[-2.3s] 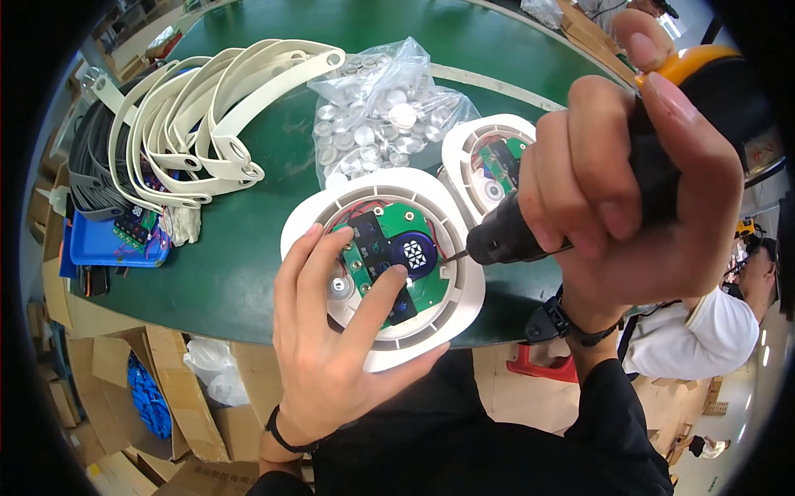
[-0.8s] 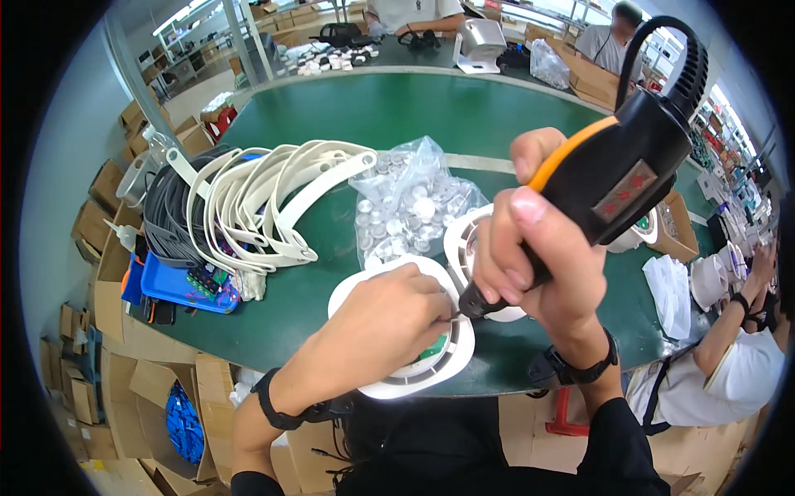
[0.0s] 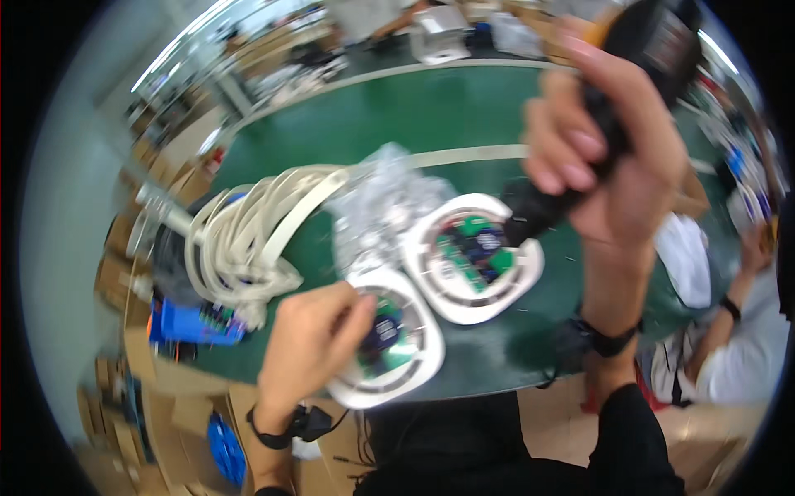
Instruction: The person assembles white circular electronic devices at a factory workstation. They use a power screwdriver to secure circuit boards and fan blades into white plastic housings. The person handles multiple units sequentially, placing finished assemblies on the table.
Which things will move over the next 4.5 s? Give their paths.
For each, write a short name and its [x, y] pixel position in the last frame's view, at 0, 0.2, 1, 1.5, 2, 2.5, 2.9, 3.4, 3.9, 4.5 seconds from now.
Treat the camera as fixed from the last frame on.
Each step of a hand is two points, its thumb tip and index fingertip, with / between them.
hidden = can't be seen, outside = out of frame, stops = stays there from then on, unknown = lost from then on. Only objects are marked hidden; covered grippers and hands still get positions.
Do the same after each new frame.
black and orange power screwdriver: [609, 118] [633, 144] [314, 257] [313, 249] [312, 252] [289, 257] [478, 177] [609, 237] [595, 234] [605, 242]
left hand: [372, 301]/[353, 316] [467, 217]/[438, 218] [384, 387]/[366, 349] [391, 392]/[386, 354] [388, 393]/[384, 355] [342, 327]/[338, 312] [341, 313]/[338, 304] [331, 321]/[335, 307] [318, 329]/[321, 319] [330, 309]/[325, 305]
right hand: [594, 44]/[549, 43] [640, 13]/[634, 45] [267, 217]/[289, 233] [252, 263]/[269, 266] [251, 260]/[268, 264] [261, 221]/[273, 234] [438, 41]/[408, 85] [588, 234]/[609, 214] [575, 234]/[587, 197] [553, 280]/[546, 268]

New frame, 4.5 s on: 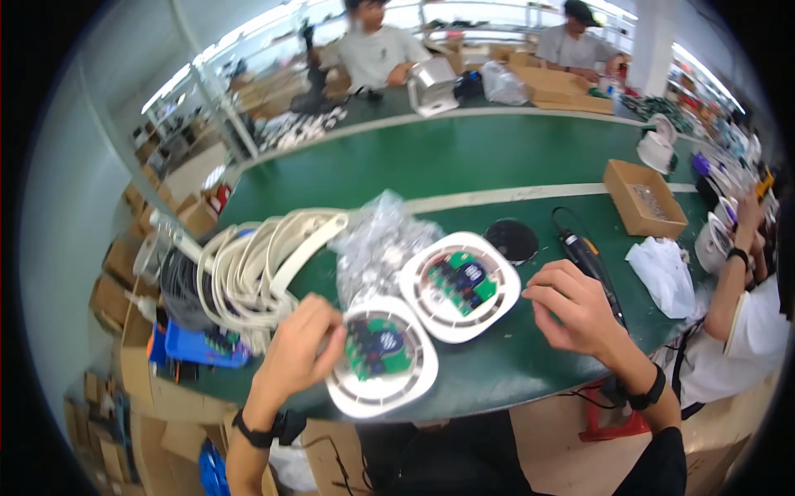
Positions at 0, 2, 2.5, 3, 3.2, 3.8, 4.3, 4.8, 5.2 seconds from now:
black and orange power screwdriver: [589, 268] [589, 268] [589, 268] [588, 269] [588, 269] [587, 270] [602, 258] [636, 246] [489, 266]
white plastic fan housing: [379, 356] [379, 356] [379, 356] [379, 356] [379, 356] [367, 318] [341, 336] [373, 338] [389, 335]
green circuit board with display: [378, 347] [338, 293] [331, 323] [324, 351] [324, 351] [324, 351] [324, 351] [324, 351] hidden
blue battery pack: hidden [374, 343] [341, 399] hidden hidden hidden hidden hidden hidden
left hand: [339, 332]/[335, 327] [357, 333]/[347, 347] [319, 340]/[317, 363] [194, 468]/[206, 472] [177, 472]/[176, 475] [367, 355]/[372, 317] [298, 343]/[312, 329] [301, 338]/[297, 305] [387, 357]/[400, 285]
right hand: [540, 304]/[532, 293] [316, 273]/[343, 287] [343, 248]/[361, 265] [412, 294]/[393, 257] [490, 267]/[475, 233] [575, 273]/[585, 258] [587, 248]/[593, 248] [642, 219]/[616, 196] [493, 208]/[462, 222]

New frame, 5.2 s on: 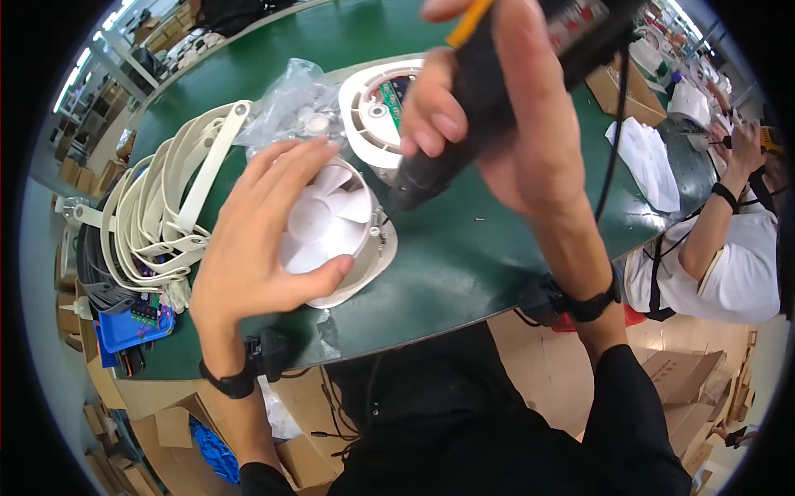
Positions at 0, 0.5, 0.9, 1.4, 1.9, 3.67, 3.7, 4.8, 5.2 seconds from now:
black and orange power screwdriver: [497, 87] [475, 134] [468, 149] [416, 65] [426, 69] [365, 142] [367, 141] [338, 72] [354, 75]
white plastic fan housing: [333, 233] [337, 231] [337, 234] [333, 237] [330, 242] [321, 259] [320, 259] [312, 254] [280, 259]
left hand: [334, 266]/[337, 158] [334, 260]/[328, 157] [331, 262]/[321, 158] [336, 275]/[337, 195] [342, 275]/[344, 201] [328, 302]/[325, 232] [325, 301]/[324, 231] [319, 306]/[310, 200] [278, 300]/[264, 197]
right hand: outside/[441, 17] [412, 23]/[411, 78] [388, 39]/[395, 89] [257, 74]/[297, 99] [278, 80]/[319, 99] [336, 106]/[356, 109] [342, 101]/[362, 105] [289, 125]/[311, 123] [290, 94]/[306, 100]

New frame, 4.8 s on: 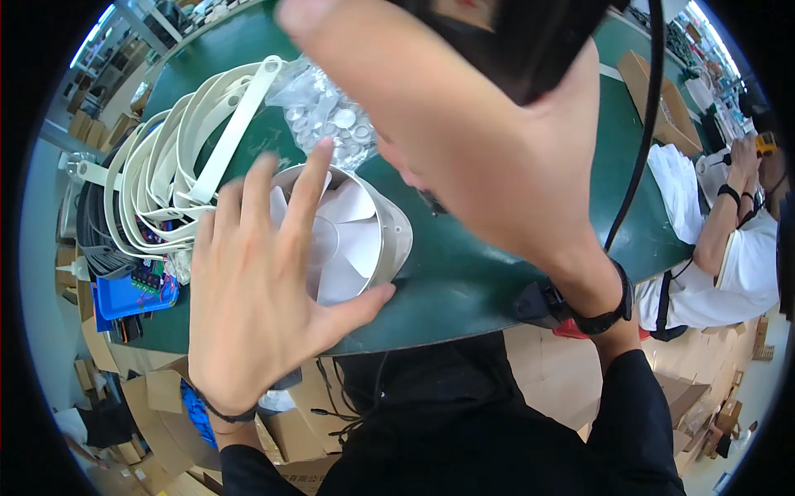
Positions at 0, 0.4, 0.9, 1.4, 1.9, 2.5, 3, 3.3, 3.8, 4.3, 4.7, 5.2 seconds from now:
black and orange power screwdriver: [509, 50] [505, 56] [467, 96] [468, 96] [436, 97] [440, 15] [346, 11] [305, 12] [401, 10] [382, 8] [377, 7] outside
white plastic fan housing: [342, 238] [303, 236] [337, 253] [336, 251] [337, 251] [337, 251] [301, 235] [303, 228] [311, 223] [313, 221] [315, 220] [300, 215]
left hand: [349, 299]/[352, 181] [300, 286]/[295, 171] [317, 312]/[328, 186] [325, 306]/[334, 178] [322, 302]/[328, 191] [342, 329]/[340, 225] [299, 312]/[283, 164] [300, 295]/[284, 168] [304, 265]/[279, 160] [302, 266]/[283, 159] [313, 268]/[295, 162] [285, 264]/[167, 168]
right hand: [372, 93]/[395, 95] [368, 54]/[383, 65] [455, 44]/[456, 57] [456, 54]/[451, 68] [404, 63]/[414, 72] [229, 164]/[265, 144] [268, 35]/[297, 46] [262, 42]/[295, 51] [258, 7]/[297, 14] [253, 8]/[285, 20] [258, 2]/[291, 22] outside/[272, 1]

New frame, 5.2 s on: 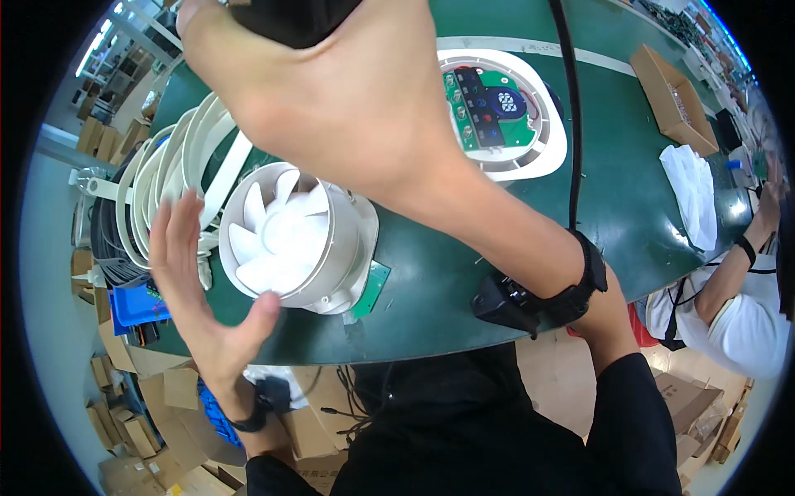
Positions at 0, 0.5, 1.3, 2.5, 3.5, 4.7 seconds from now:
black and orange power screwdriver: [296, 20] [421, 18] [701, 44] [706, 42] [696, 39] [609, 7]
white plastic fan housing: [298, 239] [295, 236] [211, 142] [360, 13] outside outside
green circuit board with display: [371, 288] [374, 285] hidden hidden outside outside
left hand: [285, 288]/[169, 198] [329, 288]/[219, 214] [208, 226]/[96, 154] outside [495, 278]/[479, 266] [504, 160]/[458, 66]

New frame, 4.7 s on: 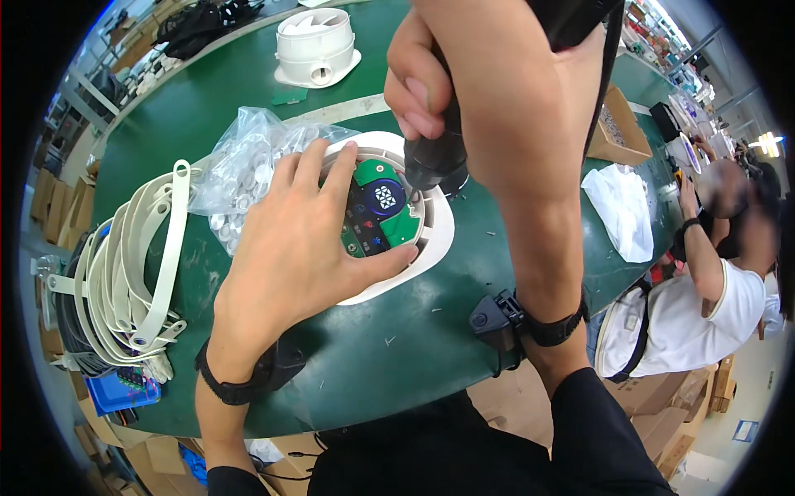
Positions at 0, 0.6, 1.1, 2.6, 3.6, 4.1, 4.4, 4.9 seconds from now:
black and orange power screwdriver: [460, 99] [555, 74] [589, 80] [416, 55] [382, 36] [558, 22] [636, 95] [581, 136]
white plastic fan housing: [379, 217] [372, 229] [372, 229] [380, 246] stops
left hand: [396, 247]/[342, 150] [393, 204]/[390, 197] [413, 219]/[402, 210] [392, 311]/[384, 253] [378, 310]/[383, 254] [362, 257]/[362, 229] [331, 216]/[339, 199] [387, 177]/[370, 166]

